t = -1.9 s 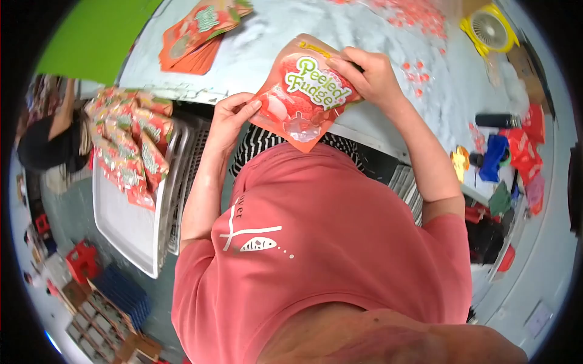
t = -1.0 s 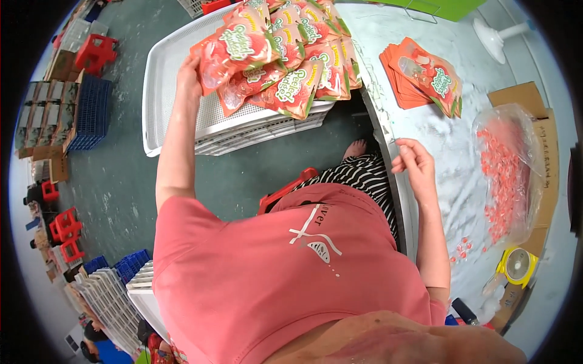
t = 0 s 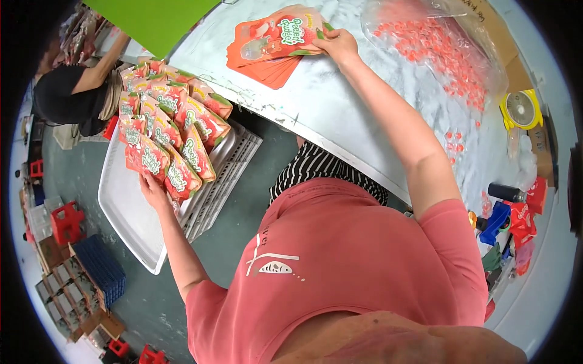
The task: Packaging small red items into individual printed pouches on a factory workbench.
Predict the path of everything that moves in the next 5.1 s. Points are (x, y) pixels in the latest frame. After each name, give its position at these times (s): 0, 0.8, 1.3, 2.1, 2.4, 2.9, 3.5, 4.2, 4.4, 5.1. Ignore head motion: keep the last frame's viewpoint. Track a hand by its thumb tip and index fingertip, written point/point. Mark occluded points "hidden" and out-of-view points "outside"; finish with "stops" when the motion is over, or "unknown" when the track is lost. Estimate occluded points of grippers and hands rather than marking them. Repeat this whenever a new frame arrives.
printed Peeled Fudge pouch: (282, 35) (334, 109) (367, 127) (379, 153) (387, 162) (384, 184) (347, 168) (316, 134) (309, 128) (308, 127)
left hand: (146, 173)/(142, 170) (357, 125)/(352, 117) (373, 142)/(365, 145) (389, 171)/(384, 171) (391, 183)/(390, 183) (386, 200)/(403, 181) (338, 154)/(338, 151) (318, 123)/(320, 119) (313, 120)/(312, 119) (305, 121)/(302, 121)
right hand: (315, 39)/(329, 37) (363, 127)/(361, 129) (386, 141)/(392, 142) (373, 154)/(364, 146) (380, 153)/(371, 145) (369, 192)/(369, 174) (434, 166)/(435, 158) (449, 146)/(451, 139) (436, 155)/(443, 146) (407, 135)/(416, 126)

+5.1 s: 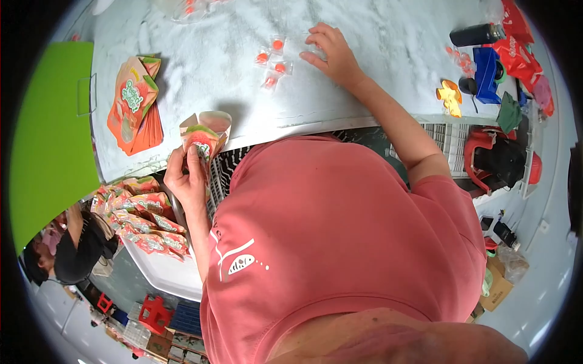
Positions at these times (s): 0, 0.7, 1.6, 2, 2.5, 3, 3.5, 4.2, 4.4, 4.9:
handful of wrapped red candies: (272, 64) (274, 68) (257, 65) (223, 82) stops
right hand: (304, 57)/(305, 40) (271, 74)/(251, 62) (251, 88)/(245, 56) outside (268, 59)/(257, 49) outside outside (359, 44)/(356, 35) (350, 57)/(347, 46) (311, 75)/(303, 61)

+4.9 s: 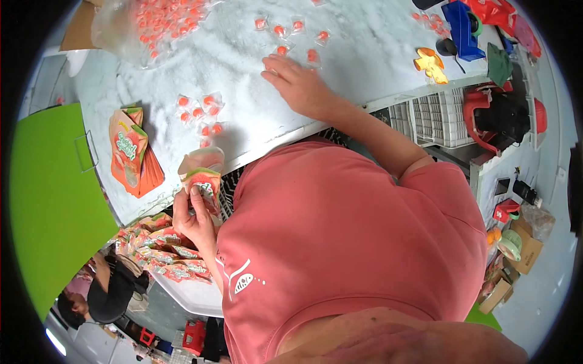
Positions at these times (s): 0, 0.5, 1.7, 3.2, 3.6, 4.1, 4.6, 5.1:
printed Peeled Fudge pouch: (201, 179) (207, 181) (205, 181) (208, 178) (210, 179) stops
wrapped red candy: hidden hidden hidden (295, 74) (310, 55) (402, 27) (351, 32) (322, 41)
left hand: (192, 189)/(191, 185) (195, 191)/(195, 186) (195, 189)/(193, 183) (198, 186)/(196, 181) (199, 188)/(199, 184) stops
right hand: (282, 84)/(269, 73) (258, 110)/(241, 100) (307, 75)/(300, 62) (307, 69)/(299, 65) (314, 61)/(312, 57) (411, 23)/(408, 17) (363, 34)/(355, 22) (330, 48)/(325, 30)

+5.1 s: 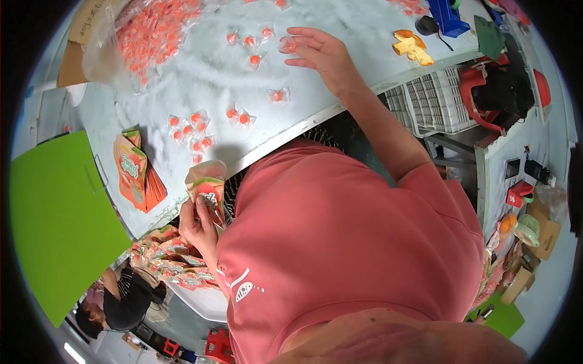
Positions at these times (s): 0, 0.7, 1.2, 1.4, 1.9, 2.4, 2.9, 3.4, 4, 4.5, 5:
wrapped red candy: (288, 45) (290, 60) (282, 63) (282, 63) hidden hidden hidden hidden hidden hidden hidden
right hand: (295, 50)/(289, 33) (284, 64)/(283, 55) (302, 52)/(297, 50) (314, 50)/(307, 45) (282, 93)/(271, 82) (278, 104)/(265, 93) (268, 108)/(252, 98) (256, 64)/(245, 53) (246, 43)/(234, 33) (272, 4)/outside (268, 55)/(258, 41)

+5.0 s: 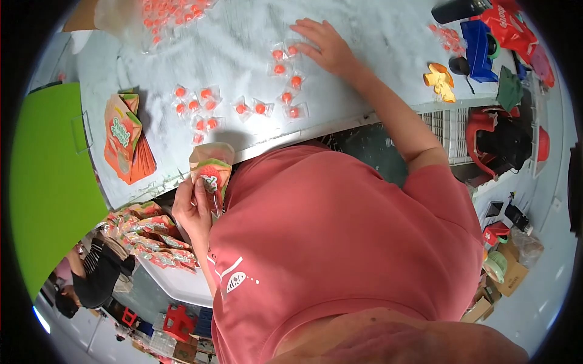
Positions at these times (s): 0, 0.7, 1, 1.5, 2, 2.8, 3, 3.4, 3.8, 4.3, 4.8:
handful of wrapped red candies: hidden (279, 82) (281, 84) (281, 88) (271, 91) (273, 94) (273, 98) (274, 99) (276, 99) (264, 103) (265, 101)
right hand: (301, 46)/(294, 28) (263, 113)/(250, 101) (326, 63)/(319, 47) (281, 105)/(259, 75) (279, 127)/(249, 97) (288, 76)/(270, 66) (274, 79)/(254, 76) (294, 73)/(276, 67) (297, 98)/(279, 77) (267, 131)/(244, 107) (269, 130)/(244, 96)

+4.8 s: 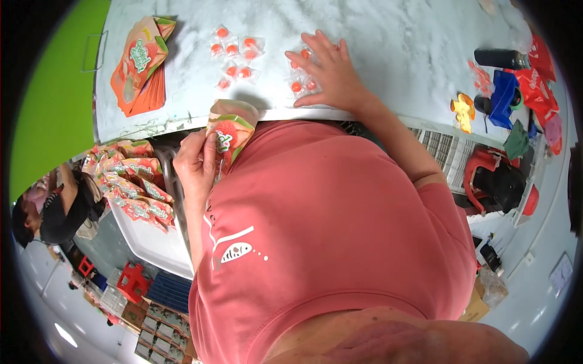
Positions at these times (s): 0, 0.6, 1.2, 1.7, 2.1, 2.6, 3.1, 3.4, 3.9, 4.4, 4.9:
printed Peeled Fudge pouch: (230, 133) (233, 133) (240, 122) (250, 80) (251, 75) (245, 70) (248, 71) (209, 75) (164, 129) stops
handful of wrapped red candies: (304, 71) (301, 63) (318, 37) (273, 44) (272, 47) (270, 51) (269, 55) (222, 68) hidden hidden hidden
handful of wrapped red candies: (236, 54) (236, 54) (236, 54) (236, 54) (236, 54) (236, 54) (236, 54) (236, 54) (242, 68) (245, 68) (245, 72)
left hand: (212, 135)/(210, 132) (215, 134)/(214, 128) (224, 128)/(220, 116) (237, 86)/(236, 71) (255, 70)/(253, 56) (233, 71)/(234, 58) (222, 75)/(222, 64) (179, 96)/(180, 87) (148, 150)/(141, 143) (151, 152)/(149, 144) (155, 150)/(152, 142)
right hand: (298, 100)/(289, 57) (294, 69)/(290, 58) (304, 29)/(302, 23) (262, 52)/(257, 38) (270, 31)/(269, 28) outside/(238, 2) outside (291, 75)/(291, 44) (226, 76)/(209, 47) (239, 85)/(219, 67) (251, 90)/(221, 70)

